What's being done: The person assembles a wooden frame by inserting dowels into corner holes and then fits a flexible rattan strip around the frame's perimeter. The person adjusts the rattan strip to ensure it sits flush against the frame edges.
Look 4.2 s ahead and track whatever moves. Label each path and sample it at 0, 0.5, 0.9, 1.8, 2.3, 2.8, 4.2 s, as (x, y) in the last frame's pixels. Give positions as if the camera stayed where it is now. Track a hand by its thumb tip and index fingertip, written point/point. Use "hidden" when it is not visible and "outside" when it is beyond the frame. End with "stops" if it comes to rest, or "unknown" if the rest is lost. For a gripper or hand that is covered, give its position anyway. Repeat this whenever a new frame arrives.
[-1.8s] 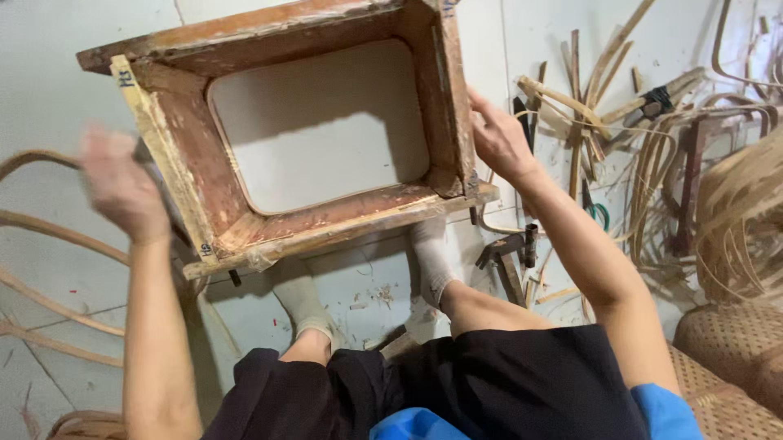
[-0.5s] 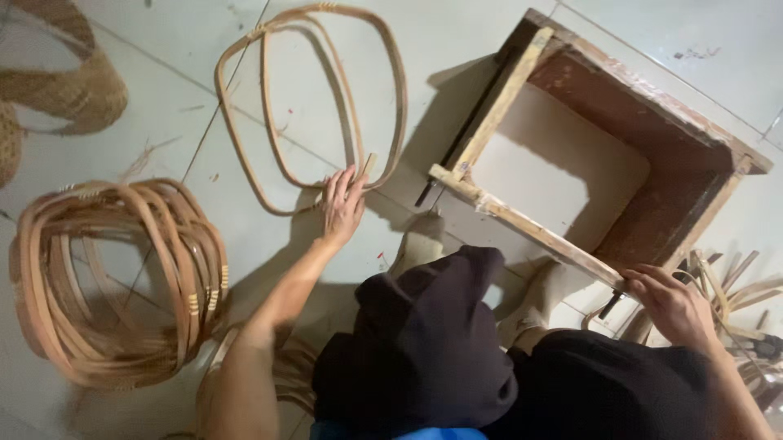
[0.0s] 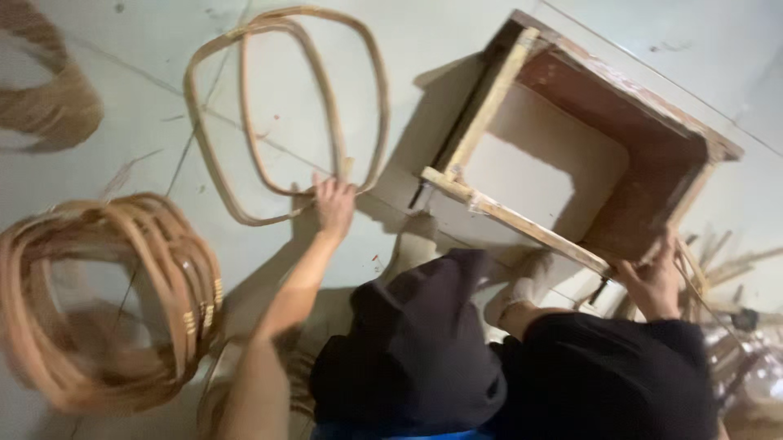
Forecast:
rounded rectangular rattan hoop: (266, 125) (259, 90) (331, 99) (690, 153) (628, 138) (639, 135) (603, 148)
rounded rectangular rattan hoop: (316, 103) (248, 63) (257, 156) (280, 163) stops
left hand: (349, 193)/(353, 186) (295, 161)/(290, 156) (277, 158)/(273, 155) (502, 155)/(510, 137) (461, 203)/(470, 168) (466, 206)/(467, 180) (473, 222)/(461, 192)
right hand: (618, 265)/(670, 230) (661, 267)/(683, 247) (668, 263)/(689, 246) (561, 245)/(567, 232) (536, 231)/(538, 220) (604, 218)/(622, 203) (608, 272)/(611, 246)

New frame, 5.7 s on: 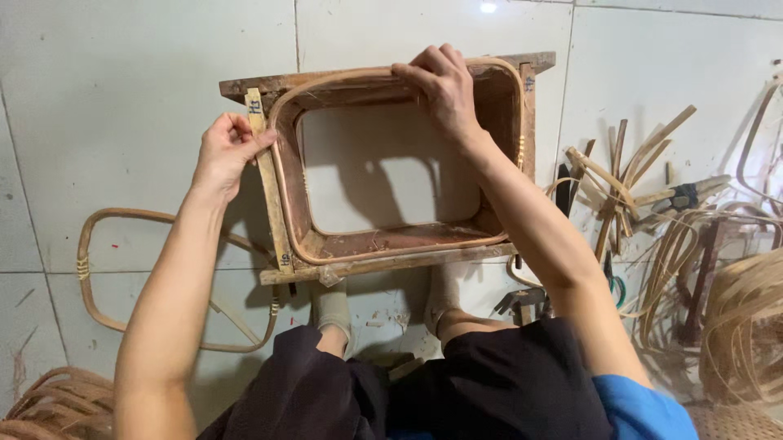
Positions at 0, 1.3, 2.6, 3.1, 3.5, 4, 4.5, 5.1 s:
rounded rectangular rattan hoop: (399, 161) (386, 160) (384, 171) (386, 170) (384, 167) (385, 168) (398, 169) (402, 182)
left hand: (271, 133)/(248, 129) (392, 90)/(391, 84) (396, 137)/(396, 123) (397, 127)/(383, 124) (393, 106)/(394, 84) (423, 114)/(390, 69) (429, 111)/(399, 65) (436, 112)/(409, 76)
right hand: (409, 73)/(396, 64) (409, 98)/(412, 89) (523, 141)/(518, 87) (518, 140)/(528, 88) (504, 112)/(519, 95) (502, 258)/(492, 237) (403, 275)/(403, 252) (372, 271)/(381, 257)

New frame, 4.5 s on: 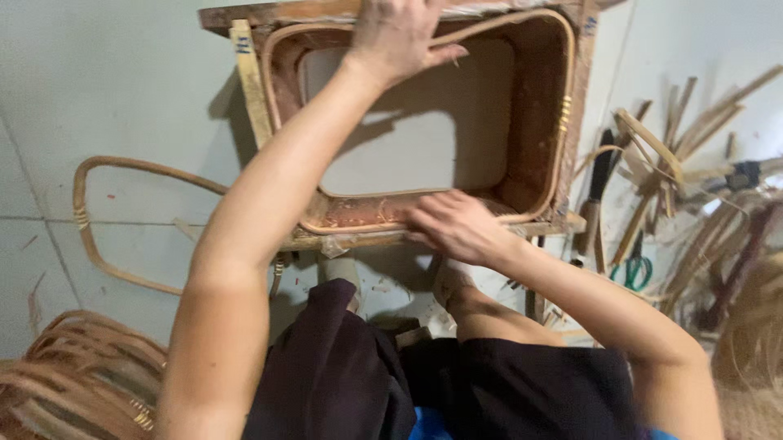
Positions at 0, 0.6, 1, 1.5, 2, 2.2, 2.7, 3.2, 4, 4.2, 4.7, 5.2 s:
rounded rectangular rattan hoop: (418, 120) (422, 135) (419, 127) (425, 135) (437, 135) (432, 135) (427, 140) (432, 146) (408, 130) (410, 132) (411, 126) (407, 131)
claw hammer with wooden handle: (542, 296) (542, 296) (542, 296) (542, 296) (564, 326) (560, 319) (640, 251) (627, 210) (538, 301) stops
left hand: (460, 51)/outside (469, 52)/(440, 4) (464, 74)/(468, 23) (527, 196)/(526, 180) (573, 194)/(549, 176) (571, 193)/(546, 177) (577, 188)/(550, 160) (577, 190)/(554, 164) (429, 58)/(426, 52) (428, 58)/(429, 50) (434, 61)/(427, 51) (429, 62)/(423, 55)
right hand: (415, 238)/(416, 214) (381, 231)/(393, 217) (466, 158)/(447, 149) (619, 208)/(623, 202) (551, 309)/(566, 305) (548, 315)/(564, 305) (608, 242)/(632, 223) (603, 201)/(621, 185) (607, 254)/(614, 245) (579, 106)/(602, 76) (570, 33)/(568, 22) (568, 44)/(565, 20)

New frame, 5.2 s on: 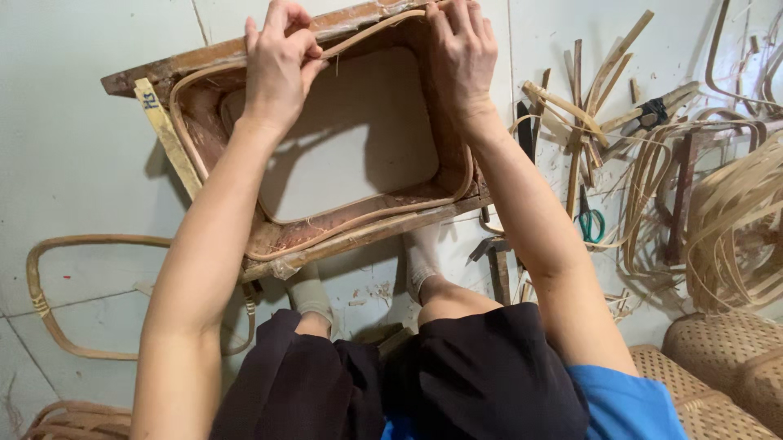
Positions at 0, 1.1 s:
left hand: (323, 63)/(313, 58) (369, 261)/(354, 208)
right hand: (448, 18)/outside (402, 241)/(384, 204)

